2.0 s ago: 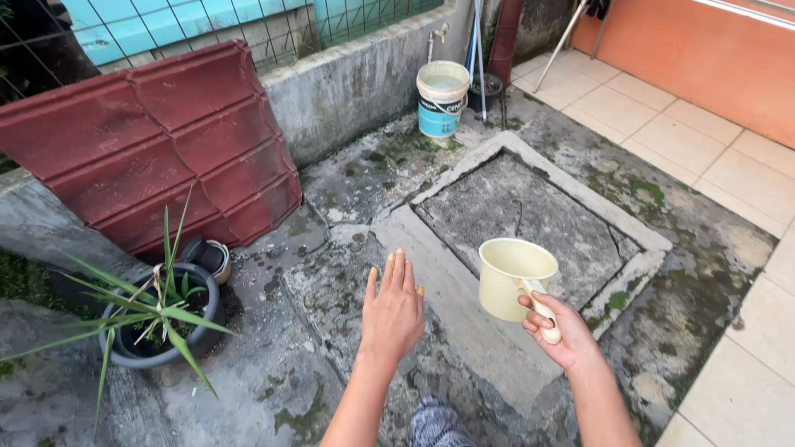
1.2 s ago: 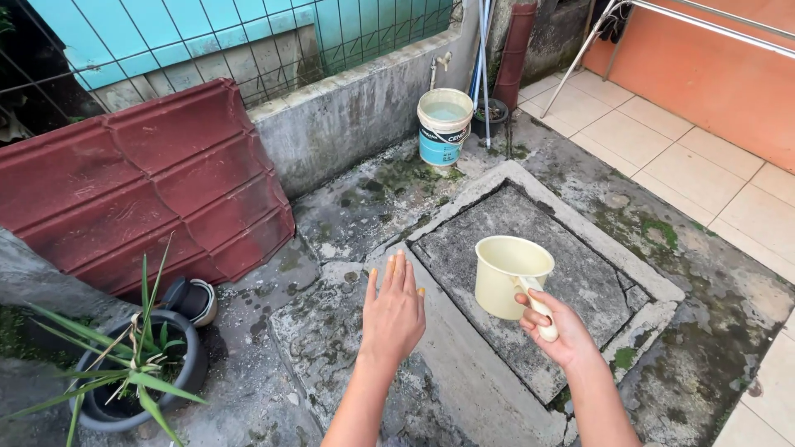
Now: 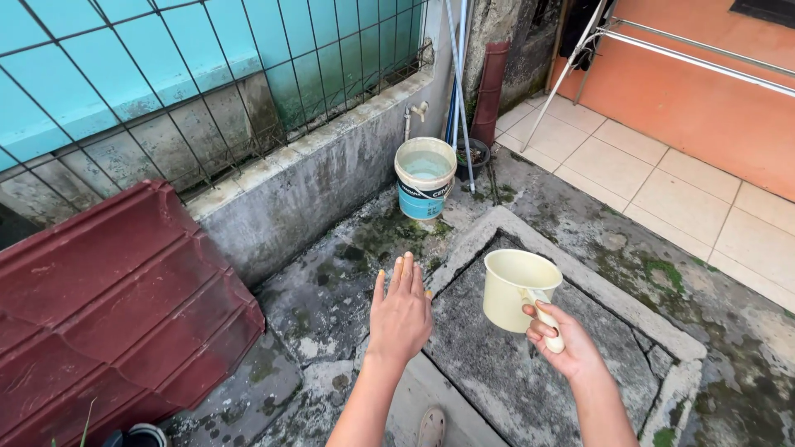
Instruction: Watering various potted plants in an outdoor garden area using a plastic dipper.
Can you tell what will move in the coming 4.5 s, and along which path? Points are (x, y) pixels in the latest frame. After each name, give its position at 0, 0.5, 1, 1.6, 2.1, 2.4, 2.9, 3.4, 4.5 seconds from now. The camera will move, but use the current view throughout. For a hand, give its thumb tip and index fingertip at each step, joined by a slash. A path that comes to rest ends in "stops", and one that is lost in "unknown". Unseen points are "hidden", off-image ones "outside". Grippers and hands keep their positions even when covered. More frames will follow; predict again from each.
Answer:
cream plastic dipper: (520, 291) (504, 208) (495, 174) (468, 119) (464, 110) (462, 111) (449, 119) (444, 163) (429, 166)
left hand: (427, 295)/(413, 265) (427, 205)/(413, 183) (430, 161)/(418, 142) (410, 99)/(402, 85) (411, 82)/(405, 70) (417, 74)/(410, 64) (417, 70)/(409, 60) (411, 108)/(404, 100) (403, 113)/(397, 104)
right hand: (542, 303)/(532, 304) (521, 216)/(513, 218) (509, 178)/(503, 182) (480, 122)/(477, 127) (475, 112)/(472, 117) (474, 109)/(470, 114) (452, 132)/(450, 133) (447, 182)/(448, 175) (435, 175)/(437, 177)

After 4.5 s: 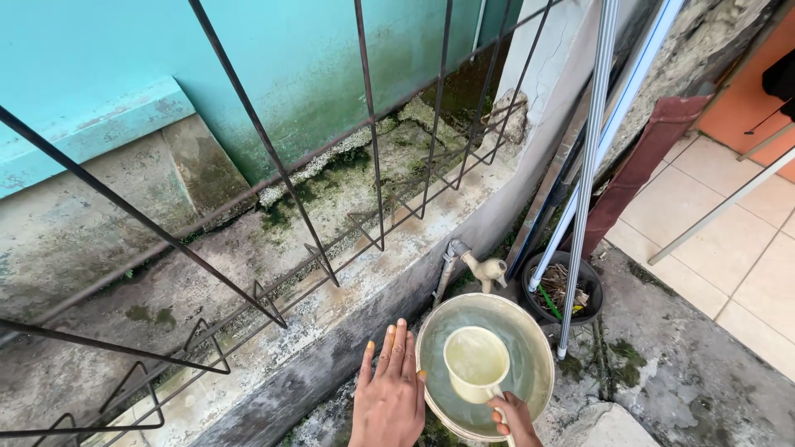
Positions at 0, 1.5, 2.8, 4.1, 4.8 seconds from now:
cream plastic dipper: (477, 365) (467, 298) outside hidden hidden
left hand: (421, 375)/(405, 334) outside/(158, 412) unknown
right hand: (490, 399)/(493, 401) (541, 380)/(518, 344) outside unknown

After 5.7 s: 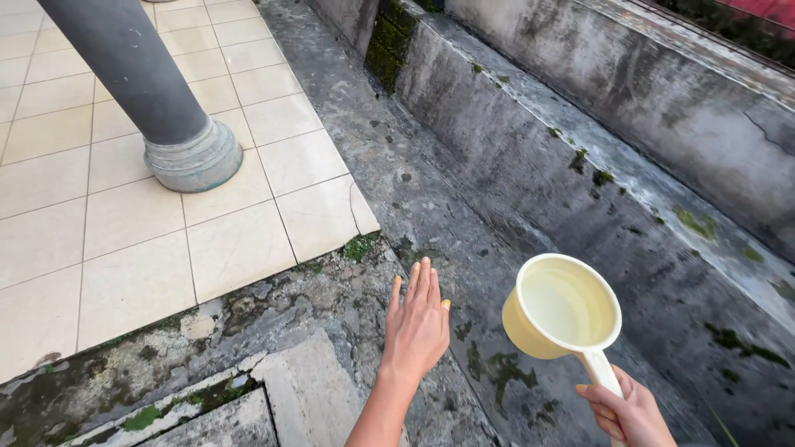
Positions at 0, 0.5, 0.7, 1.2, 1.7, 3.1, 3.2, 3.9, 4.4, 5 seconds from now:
cream plastic dipper: (563, 310) (527, 227) (524, 206) (509, 148) (491, 107) (448, 40) (445, 34) (423, 9) outside outside
left hand: (445, 302)/(429, 268) (419, 208)/(408, 184) (416, 188)/(405, 167) (417, 115)/(406, 101) (414, 85)/(402, 72) (388, 15)/(377, 6) (388, 9)/outside outside outside outside
right hand: (584, 390)/(584, 371) (539, 282)/(542, 274) (535, 256)/(538, 249) (521, 186)/(525, 183) (505, 138)/(506, 136) (458, 60)/(460, 62) (458, 52)/(460, 55) (435, 25)/(437, 27) (412, 6)/(415, 9) outside

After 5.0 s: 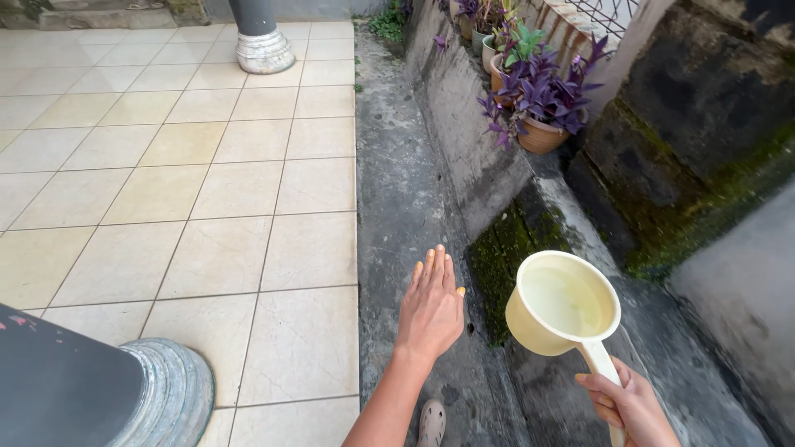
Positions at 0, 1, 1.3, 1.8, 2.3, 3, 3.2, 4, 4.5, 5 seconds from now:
cream plastic dipper: (564, 305) (475, 133) (451, 94) (438, 51) (439, 25) outside outside outside outside outside
left hand: (460, 291)/(444, 256) (433, 129)/(420, 110) (419, 93)/(407, 75) (411, 55)/(403, 41) (410, 30)/(402, 18) (413, 3)/outside outside outside outside outside
right hand: (585, 377)/(585, 362) (487, 162)/(490, 160) (460, 119)/(464, 118) (443, 72)/(447, 71) (444, 40)/(448, 44) (443, 14)/(448, 14) (440, 6)/(444, 7) outside outside outside

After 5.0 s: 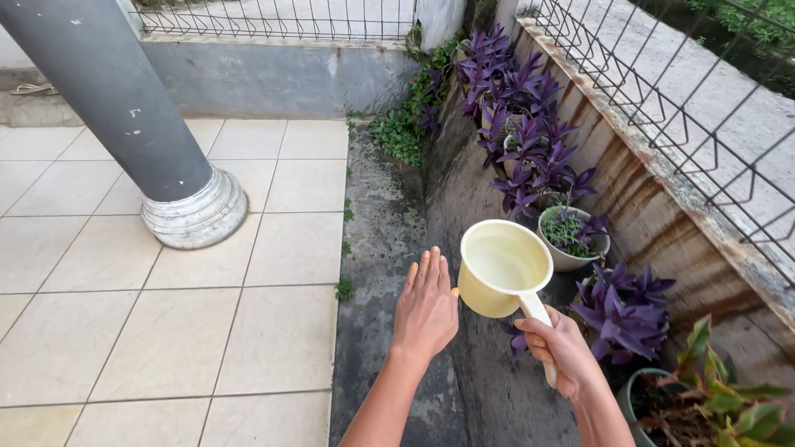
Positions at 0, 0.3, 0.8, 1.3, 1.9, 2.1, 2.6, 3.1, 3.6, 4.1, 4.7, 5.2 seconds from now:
cream plastic dipper: (504, 271) (497, 223) (476, 153) (471, 124) (484, 93) (489, 85) (503, 79) (519, 89) (529, 88) (515, 51) (502, 62) (496, 56)
left hand: (453, 292)/(438, 257) (451, 238)/(438, 209) (432, 143)/(424, 122) (426, 113)/(422, 97) (444, 67)/(440, 53) (451, 61)/(447, 48) (468, 52)/(470, 41) (481, 41)/(487, 31) (497, 39)/(503, 29) (501, 22)/(509, 12) (495, 20)/(505, 13) (499, 26)/(512, 19)
right hand: (520, 323)/(527, 316) (510, 265)/(515, 260) (481, 188)/(488, 187) (472, 150)/(479, 152) (484, 116)/(488, 118) (488, 105)/(492, 108) (495, 96)/(499, 100) (499, 103)/(506, 109) (508, 99)/(514, 107) (501, 59)/(498, 65) (482, 65)/(483, 74) (477, 58)/(478, 66)

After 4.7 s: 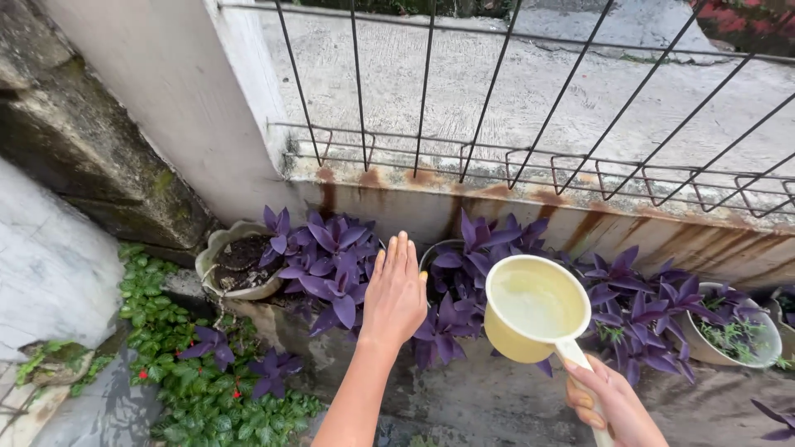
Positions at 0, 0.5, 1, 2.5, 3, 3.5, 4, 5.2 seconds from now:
cream plastic dipper: (537, 310) (522, 315) (500, 307) (506, 308) (508, 307) (516, 307) (578, 332) (642, 313)
left hand: (423, 274)/(407, 241) (436, 270)/(424, 237) (431, 263)/(425, 229) (460, 248)/(456, 214) (458, 249)/(454, 215) (464, 252)/(461, 218) (496, 271)/(496, 237) (576, 263)/(570, 231)
right hand: (571, 365)/(559, 360) (544, 366)/(539, 365) (505, 345)/(511, 349) (499, 347)/(506, 342) (499, 349)/(504, 341) (508, 349)/(511, 339) (591, 371)/(584, 368) (638, 353)/(636, 337)

